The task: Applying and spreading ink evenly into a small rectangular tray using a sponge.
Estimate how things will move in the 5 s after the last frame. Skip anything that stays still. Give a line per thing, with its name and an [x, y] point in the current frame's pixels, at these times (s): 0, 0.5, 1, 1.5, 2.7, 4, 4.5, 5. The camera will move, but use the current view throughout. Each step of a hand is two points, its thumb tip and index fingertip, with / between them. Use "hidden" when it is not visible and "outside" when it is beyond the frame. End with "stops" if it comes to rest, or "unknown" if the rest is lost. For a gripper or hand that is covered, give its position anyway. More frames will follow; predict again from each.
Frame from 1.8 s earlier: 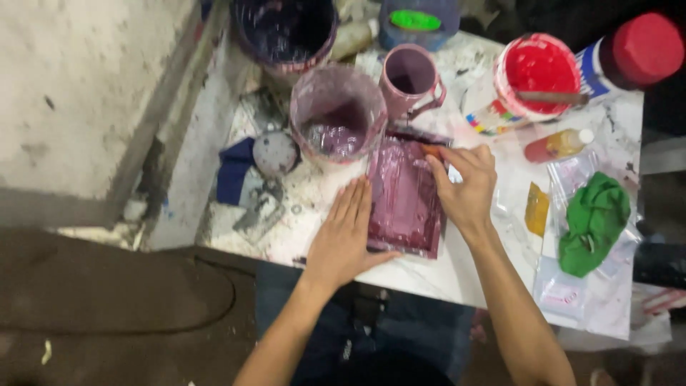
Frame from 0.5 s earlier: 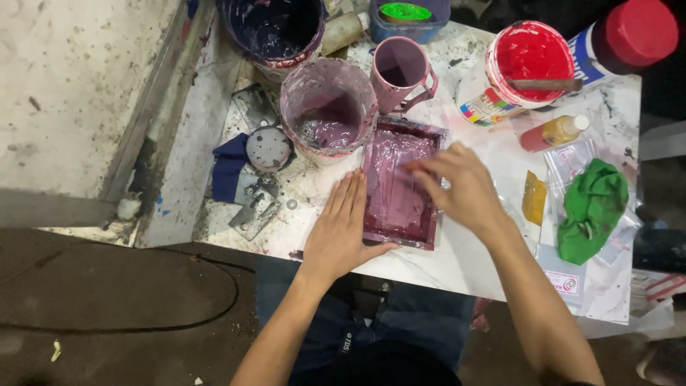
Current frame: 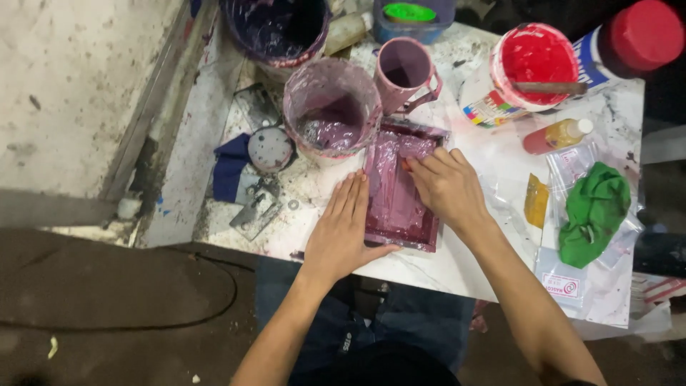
ink-covered rectangular tray frame: [403, 184] [403, 184] [403, 184] [403, 184] [406, 191] [411, 198] [410, 197] [421, 214]
small orange sponge squeegee: [407, 164] [399, 223] [424, 194] [445, 179] [454, 194] [421, 139] [421, 136] [437, 149]
right hand: [411, 168]/[410, 164] [403, 229]/[399, 229] [426, 200]/[428, 190] [447, 187]/[458, 181] [453, 201]/[465, 193] [491, 137]/[492, 119] [469, 218]/[489, 185] [558, 227]/[560, 201]

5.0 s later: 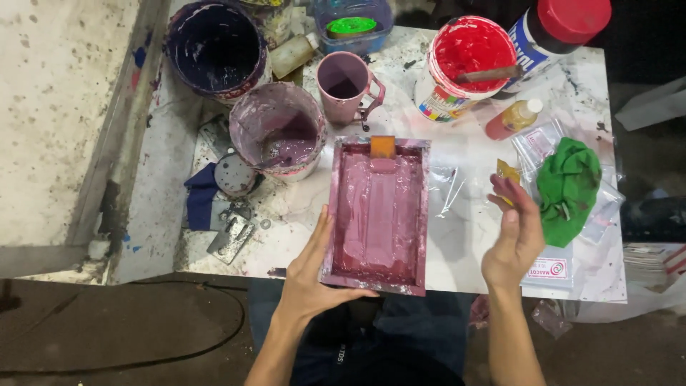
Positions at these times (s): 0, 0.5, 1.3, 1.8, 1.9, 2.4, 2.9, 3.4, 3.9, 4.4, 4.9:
ink-covered rectangular tray frame: [377, 214] [412, 235] [463, 261] [482, 246] [482, 240] [494, 232] [490, 224] [444, 215] [486, 206] [440, 199] [420, 186]
small orange sponge squeegee: [383, 150] [427, 169] [485, 195] [504, 179] [504, 176] [519, 170] [512, 162] [451, 158] [501, 146] [444, 145] [423, 133]
green cloth rag: [568, 190] [564, 184] [553, 185] stops
left hand: [375, 298]/[330, 219] [401, 322]/[362, 239] [441, 342]/[412, 254] [460, 330]/[430, 242] [463, 335]/[436, 238] [346, 211]/[356, 192] [356, 210]/[353, 177] [361, 206]/[347, 173] [360, 206]/[346, 173] [357, 205]/[345, 174] [402, 261]/[375, 191]
right hand: [507, 208]/[509, 183] [581, 195]/[583, 187] [588, 213]/[638, 196] [538, 265]/[540, 251] [535, 260]/[540, 248] [543, 251]/[544, 241] [536, 242]/[537, 230] [485, 219]/[488, 208] [525, 217]/[524, 203] [479, 202]/[482, 192] [455, 187]/[455, 177]

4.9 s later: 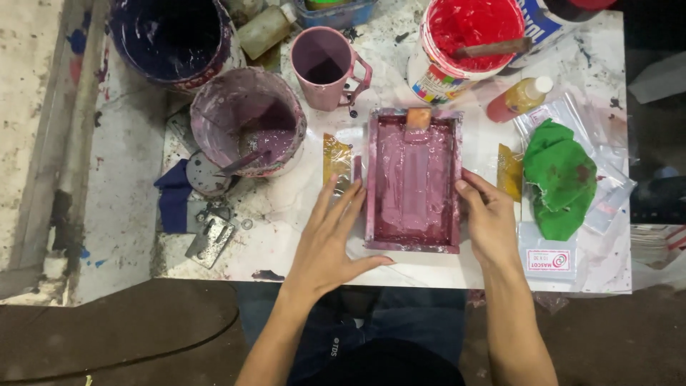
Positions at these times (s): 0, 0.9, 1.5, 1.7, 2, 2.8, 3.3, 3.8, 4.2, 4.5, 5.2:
ink-covered rectangular tray frame: [415, 180] [428, 177] [437, 185] [430, 179] [421, 179] [415, 180] [415, 179] [415, 191] [415, 184] stops
left hand: [395, 264]/[365, 188] [413, 257]/[382, 185] [422, 258]/[384, 190] [416, 248]/[377, 184] [405, 253]/[375, 193] [397, 252]/[372, 199] [397, 248]/[373, 199] [394, 260]/[373, 211] [396, 254]/[374, 204] [393, 249]/[373, 202] [391, 249]/[371, 201]
right hand: [454, 179]/[453, 167] [473, 176]/[472, 167] [480, 178]/[474, 174] [472, 169]/[469, 166] [463, 174]/[461, 169] [457, 181]/[460, 171] [457, 181]/[459, 171] [457, 199]/[458, 186] [456, 191]/[459, 179] stops

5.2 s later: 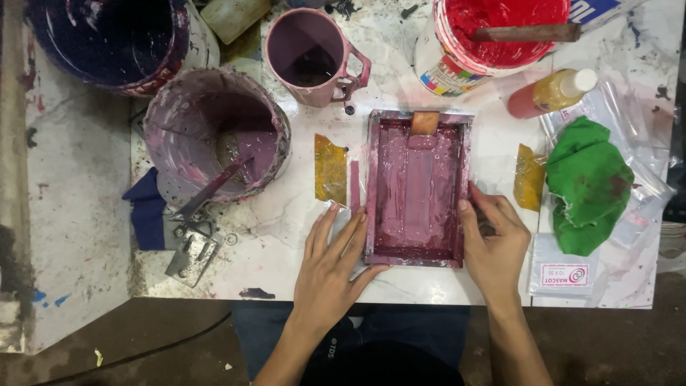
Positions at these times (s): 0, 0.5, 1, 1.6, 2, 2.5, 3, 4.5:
small orange sponge squeegee: [424, 125] [422, 125] [428, 139] [417, 140] [418, 186] [424, 240] [434, 210] [421, 148]
left hand: [389, 269]/[367, 219] [423, 276]/[368, 195] stops
right hand: [463, 204]/[472, 183] [425, 134]/[429, 100] [431, 146]/[428, 135] [424, 149]/[421, 138] [427, 200]/[421, 191] [434, 245]/[424, 233] [435, 215]/[449, 208] [429, 153]/[429, 140]

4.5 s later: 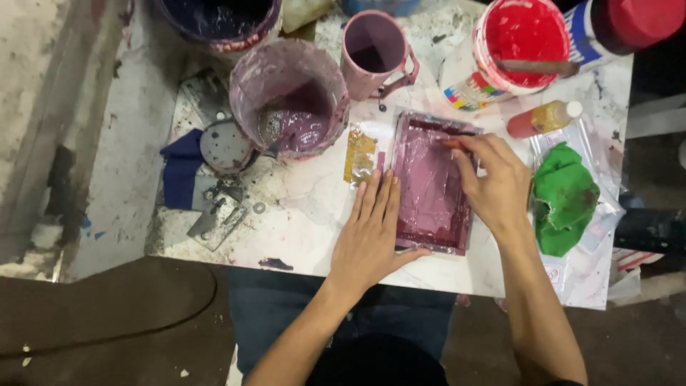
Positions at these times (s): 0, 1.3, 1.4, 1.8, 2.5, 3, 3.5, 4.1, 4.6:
small orange sponge squeegee: [450, 144] [461, 152] [462, 176] [432, 175] [459, 132] [452, 139] [452, 139] [437, 192] [443, 221]
right hand: [455, 150]/[458, 139] [463, 157]/[464, 147] [453, 185]/[453, 175] [432, 177]/[433, 170] [459, 137]/[461, 130] [462, 142]/[458, 132] [449, 145]/[449, 138] [448, 202]/[438, 197] [454, 223]/[445, 216]

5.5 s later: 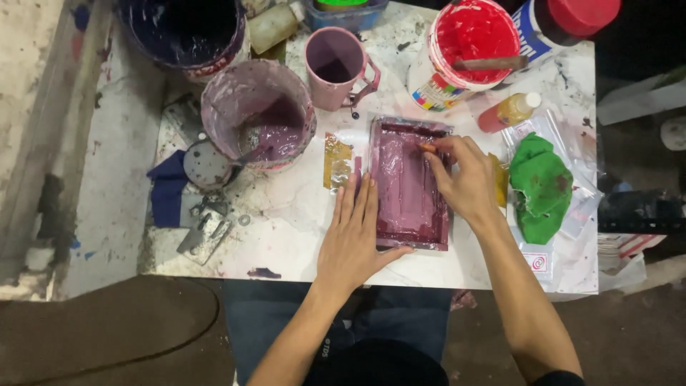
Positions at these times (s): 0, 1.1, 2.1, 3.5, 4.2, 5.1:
small orange sponge squeegee: [428, 147] [410, 168] [432, 150] [440, 195] [428, 140] [412, 203]
right hand: [426, 155]/[432, 146] [418, 175]/[411, 169] [430, 159]/[438, 150] [434, 203]/[439, 194] [429, 153]/[427, 140] [419, 209]/[412, 204]

